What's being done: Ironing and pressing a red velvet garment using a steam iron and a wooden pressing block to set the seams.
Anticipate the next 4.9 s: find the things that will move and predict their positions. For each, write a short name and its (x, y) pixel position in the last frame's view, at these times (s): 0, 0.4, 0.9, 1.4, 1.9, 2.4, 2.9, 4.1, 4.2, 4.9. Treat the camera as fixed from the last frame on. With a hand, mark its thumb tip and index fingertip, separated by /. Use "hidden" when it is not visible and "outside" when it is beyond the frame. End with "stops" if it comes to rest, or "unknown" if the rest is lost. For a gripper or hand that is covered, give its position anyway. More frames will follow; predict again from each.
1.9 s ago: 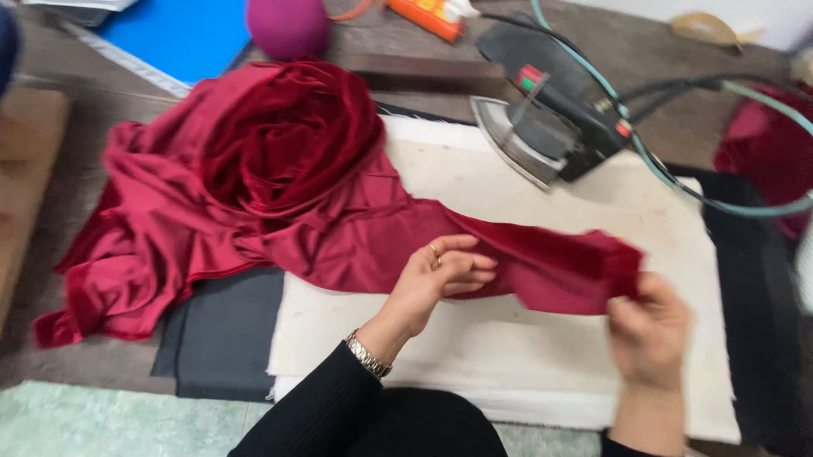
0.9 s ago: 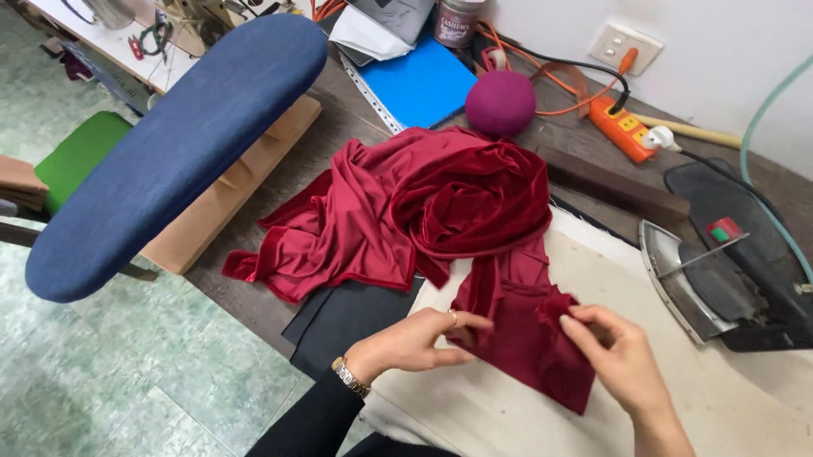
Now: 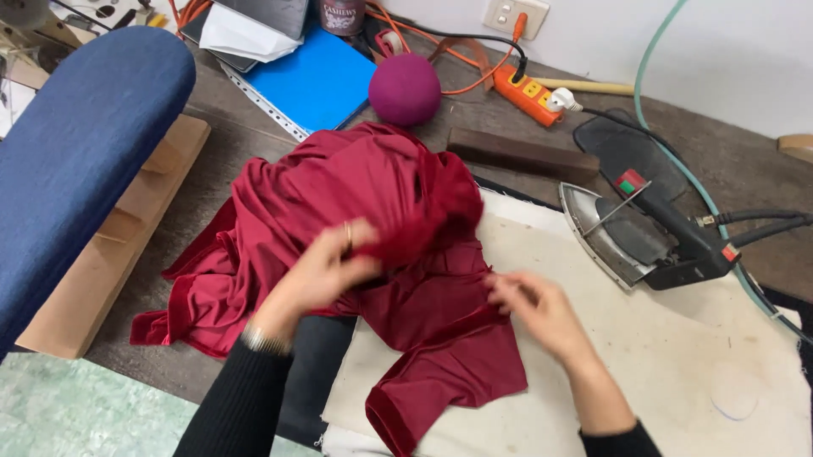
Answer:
red velvet garment: (356, 241) (361, 269) (356, 261) (359, 270) (360, 276) (373, 258) (369, 257) (406, 262) (405, 265) (393, 272)
left hand: (378, 266)/(385, 246) (357, 412)/(374, 399) (416, 371)/(424, 326) (423, 367)/(433, 341) (432, 338)/(439, 333) (334, 234)/(335, 235) (254, 197)/(256, 198) (339, 262)/(350, 251) (315, 241)/(315, 239) (291, 185)/(275, 172)
right hand: (493, 289)/(484, 280) (463, 256)/(470, 226) (475, 251)/(474, 242) (499, 237)/(501, 231) (471, 384)/(484, 390) (514, 272)/(509, 254) (524, 326)/(517, 308) (633, 349)/(620, 313) (641, 352)/(630, 315) (611, 347)/(597, 319)

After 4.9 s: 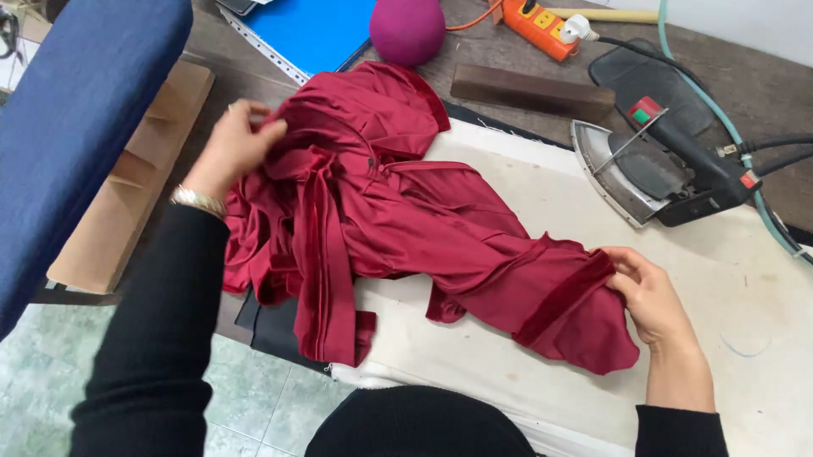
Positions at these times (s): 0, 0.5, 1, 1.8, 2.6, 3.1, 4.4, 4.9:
red velvet garment: (387, 209) (366, 209) (392, 205) (393, 215) (355, 192) (343, 211) (381, 225) (359, 199)
left hand: (283, 123)/(268, 112) (322, 244)/(296, 234) (487, 276)/(474, 271) (405, 141)/(384, 136) (420, 228)/(414, 208) unknown
right hand: (608, 282)/(596, 255) (545, 271)/(529, 235) (478, 348)/(473, 331) (757, 375)/(747, 381) (670, 390)/(672, 407) (715, 344)/(709, 350) (770, 343)/(772, 344) (780, 360)/(771, 360)

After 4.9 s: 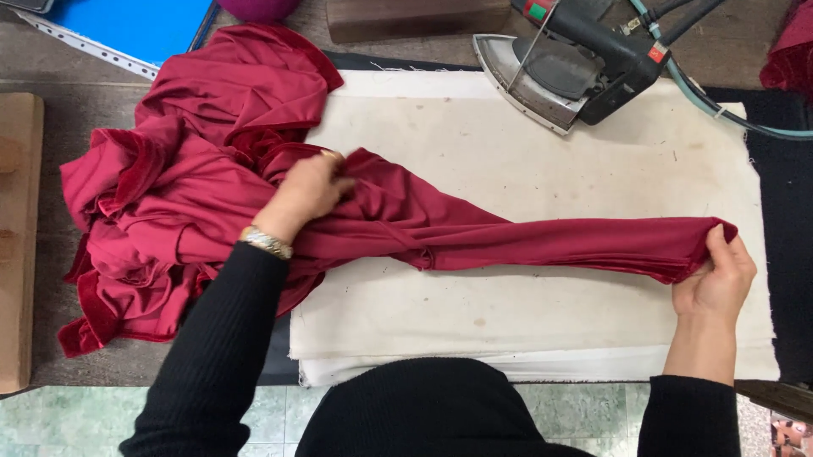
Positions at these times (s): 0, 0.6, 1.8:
red velvet garment: (260, 197) (297, 203) (296, 171)
left hand: (351, 180)/(340, 163) (310, 154)/(299, 160) (263, 147)/(257, 102)
right hand: (715, 228)/(707, 230) (639, 213)/(631, 212) (717, 179)/(703, 175)

